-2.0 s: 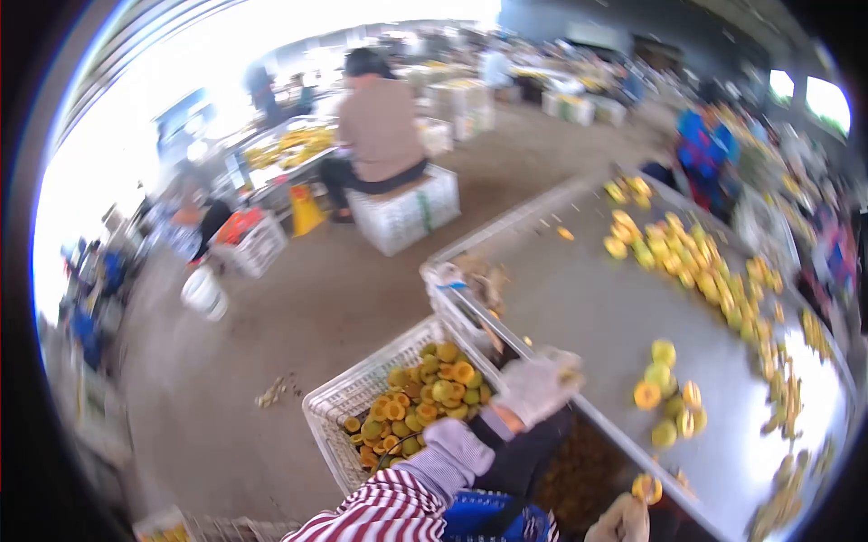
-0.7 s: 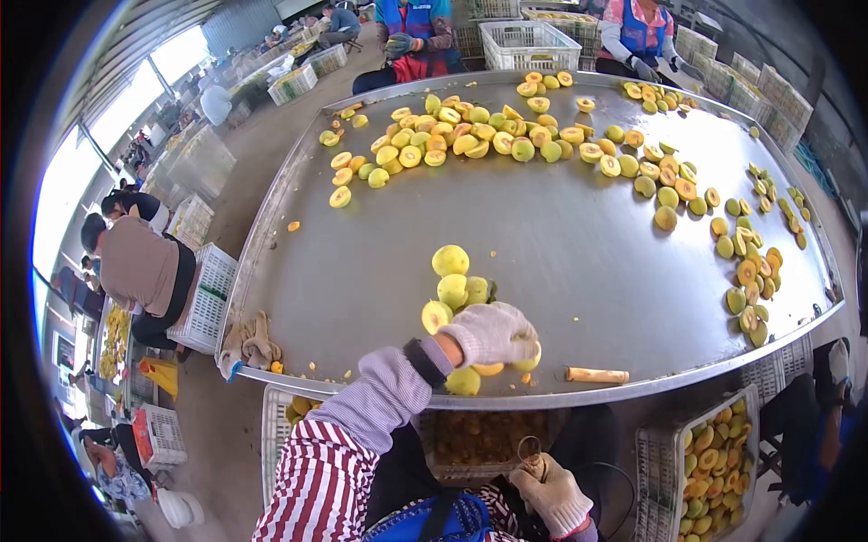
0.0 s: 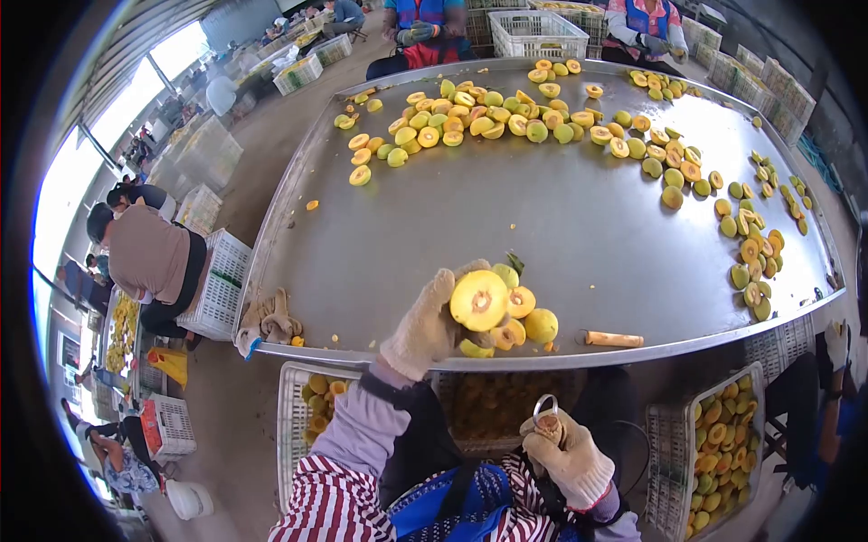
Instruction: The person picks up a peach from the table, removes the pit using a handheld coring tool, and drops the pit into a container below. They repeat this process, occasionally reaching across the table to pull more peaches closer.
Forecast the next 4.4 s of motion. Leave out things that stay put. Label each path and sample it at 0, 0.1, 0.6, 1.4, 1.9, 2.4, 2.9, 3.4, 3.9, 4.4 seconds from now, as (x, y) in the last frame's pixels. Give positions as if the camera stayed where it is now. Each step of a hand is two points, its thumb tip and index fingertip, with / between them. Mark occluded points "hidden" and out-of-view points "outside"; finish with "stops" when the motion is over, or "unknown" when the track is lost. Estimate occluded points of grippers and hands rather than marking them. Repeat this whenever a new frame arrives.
coring tool with metal loop and wooden handle: (547, 421) (534, 426) (527, 453) (582, 443) (537, 465) (544, 481) (571, 492) (571, 500) (554, 496) (542, 497)
yellow peach half: (479, 299) (487, 344) (518, 427) (538, 421) (519, 423) (535, 444) (561, 444) (560, 462) (560, 447) (558, 451)
left hand: (439, 267)/(487, 269) (448, 308)/(501, 310) (497, 430)/(531, 395) (549, 464)/(543, 386) (487, 425)/(521, 382) (525, 479)/(536, 422) (562, 505)/(592, 473) (586, 482)/(607, 444) (586, 477)/(597, 437) (587, 482)/(598, 447)
right hand: (526, 441)/(527, 434) (510, 446)/(520, 435) (500, 468)/(522, 449) (550, 458)/(559, 445) (509, 480)/(527, 465) (508, 495)/(507, 497) (542, 507)/(541, 518) (552, 516)/(551, 533) (537, 513)/(541, 529) (531, 516)/(530, 529)

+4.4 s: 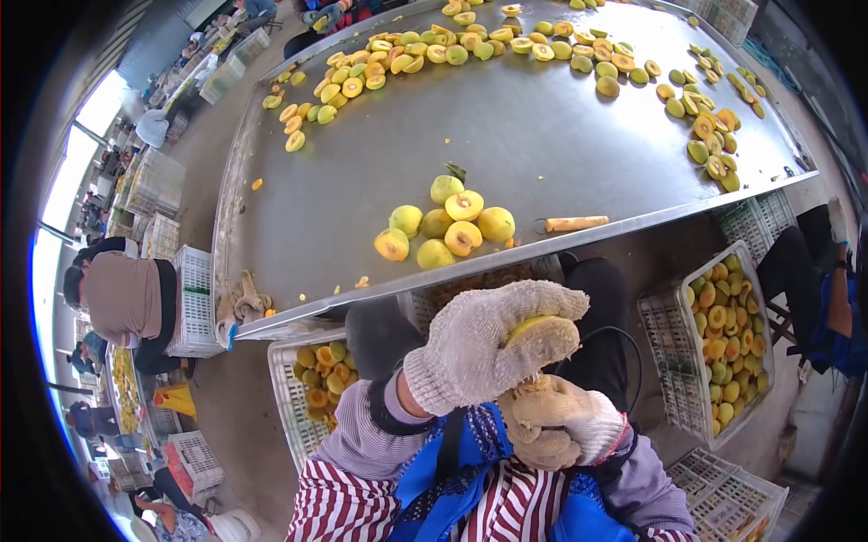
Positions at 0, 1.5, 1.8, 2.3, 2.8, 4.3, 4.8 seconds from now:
coring tool with metal loop and wooden handle: (528, 383) (498, 347) (507, 341) (512, 344) (530, 364) (552, 364) (570, 340)
yellow peach half: (392, 244) (383, 228) (437, 263) (485, 305) (522, 313) hidden (524, 320)
peach pit with yellow flesh: hidden (485, 327) (456, 324) hidden hidden hidden hidden
left hand: (570, 346)/(572, 305) (396, 229)/(388, 206) (457, 260)/(439, 233) (447, 286)/(482, 252) (502, 325)/(517, 271) (561, 312)/(561, 281) (513, 288)/(524, 262)
right hand: (520, 409)/(526, 427) (480, 362)/(498, 360) (489, 361)/(505, 354) (488, 368)/(498, 343) (493, 393)/(494, 398) (516, 383)/(520, 402) (532, 363)/(533, 368)

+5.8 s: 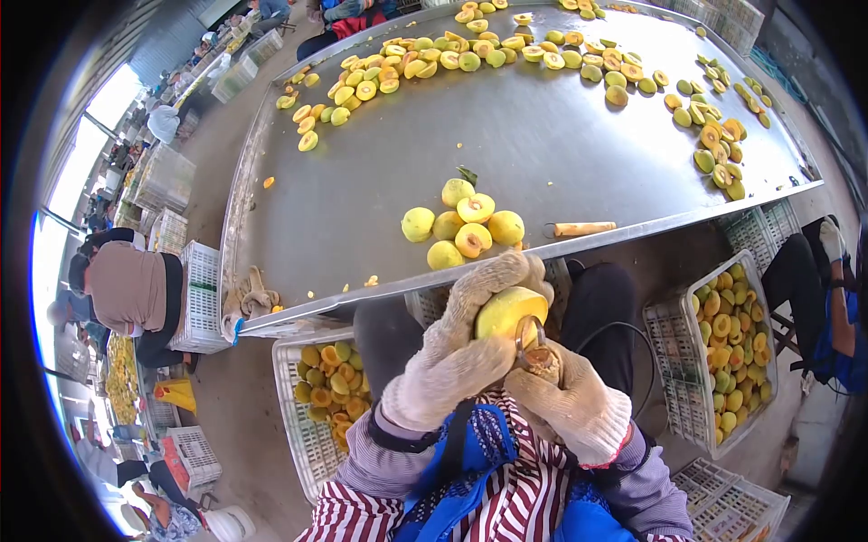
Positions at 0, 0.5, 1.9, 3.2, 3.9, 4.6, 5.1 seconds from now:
coring tool with metal loop and wooden handle: (538, 358) (531, 365) (574, 368) (512, 358) (481, 351) (495, 345) (515, 363)
yellow peach half: (511, 316) (509, 336) hidden hidden hidden hidden hidden
yellow peach half: (445, 256) (445, 256) (445, 256) (445, 256) (451, 274) (463, 307) (495, 332)
left hand: (503, 337)/(522, 265) (470, 313)/(522, 282) (599, 320)/(596, 291) (340, 303)/(331, 282) (458, 256)/(440, 232) (408, 264)/(482, 262) (461, 285)/(516, 302)
right hand: (507, 378)/(502, 370) (503, 382)/(530, 367) (536, 392)/(550, 408) (487, 379)/(504, 383) (462, 363)/(473, 361) (473, 366)/(496, 352) (490, 382)/(508, 365)

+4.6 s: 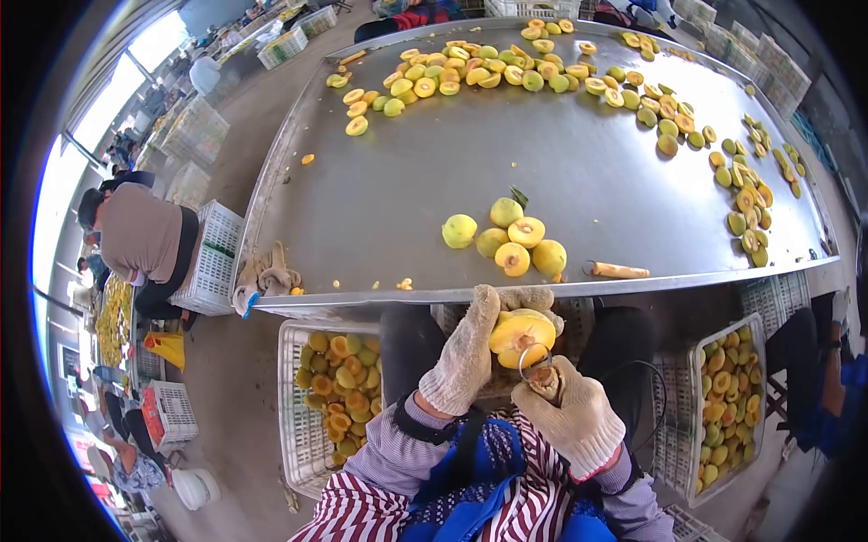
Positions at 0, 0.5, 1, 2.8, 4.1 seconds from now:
coring tool with metal loop and wooden handle: (541, 377) (556, 396) (604, 374) (579, 439) (543, 359)
yellow peach half: (522, 337) (547, 366) (565, 380) (589, 369) hidden
left hand: (483, 289)/(546, 297) (535, 320)/(571, 340) (573, 376)/(586, 343) (585, 328)/(609, 338) (519, 267)/(513, 235)
right hand: (517, 393)/(540, 382) (531, 411)/(548, 397) (569, 386)/(572, 371) (580, 453)/(565, 465) (542, 379)/(552, 359)

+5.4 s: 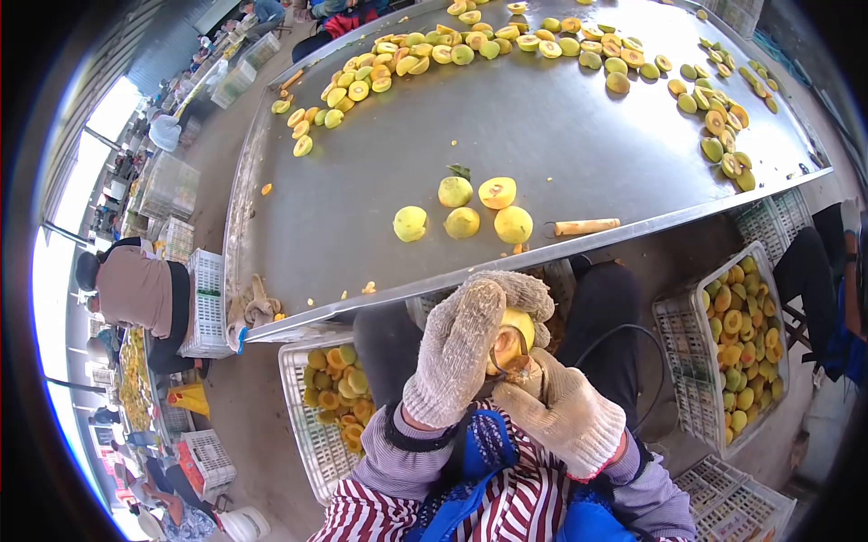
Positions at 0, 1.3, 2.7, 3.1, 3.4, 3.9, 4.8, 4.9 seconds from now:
coring tool with metal loop and wooden handle: (519, 369) (560, 375) (518, 336) (531, 318) (522, 319) (519, 351) (531, 397) (521, 417)
yellow peach half: (511, 339) (549, 330) hidden hidden hidden hidden hidden hidden
yellow-green peach half: (461, 222) (461, 222) (461, 222) (479, 218) (490, 270) (509, 315) (540, 355) (525, 342)
peach pit with yellow flesh: hidden hidden hidden hidden (493, 271) (505, 327) (515, 385) (515, 389)
left hand: (475, 285)/(533, 296) (584, 338)/(588, 321) (484, 287)/(488, 260) (478, 205)/(484, 204) (453, 223)/(508, 230) (467, 264)/(531, 276) (552, 345)/(565, 340) (522, 294)/(555, 302)
right hand: (498, 392)/(513, 378) (563, 381)/(548, 427) (514, 346)/(527, 342) (526, 342)/(529, 320) (507, 348)/(518, 324) (501, 373)/(524, 366) (538, 404)/(520, 445) (532, 420)/(512, 452)

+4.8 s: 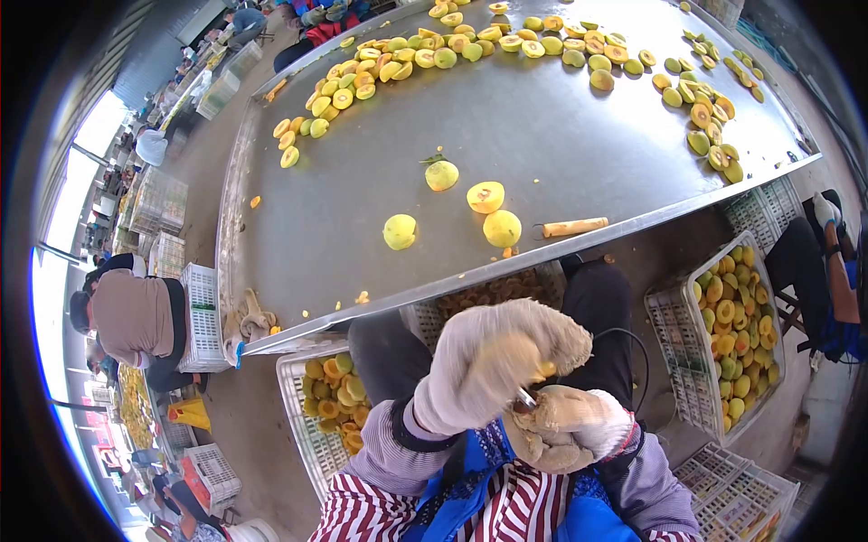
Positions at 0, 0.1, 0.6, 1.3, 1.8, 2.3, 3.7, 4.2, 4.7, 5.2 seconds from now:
coring tool with metal loop and wooden handle: (526, 402) (517, 422) (493, 369) (500, 333) (508, 358) (534, 367) (552, 367) (523, 379) (538, 382) (551, 401)
yellow-green peach half: (532, 366) (517, 353) hidden hidden hidden hidden hidden hidden hidden hidden
yellow-green peach half: (400, 232) (400, 232) (400, 232) (475, 300) (496, 326) (545, 327) (496, 336) (502, 356) (512, 355) (543, 380)
left hand: (542, 357)/(555, 349) (512, 309)/(545, 312) (390, 267)/(370, 240) (431, 281)/(471, 252) (462, 317)/(491, 277) (537, 298)/(547, 293) (510, 340)/(511, 297) (455, 364)/(488, 293) (460, 356)/(513, 283) (531, 425)/(547, 336)
right hand: (533, 409)/(518, 449) (528, 425)/(511, 455) (487, 384)/(493, 402) (482, 358)/(496, 349) (487, 380)/(499, 373) (519, 385)/(521, 407) (528, 386)/(531, 383) (497, 403)/(506, 390) (511, 405)/(513, 410) (523, 419)/(515, 432)

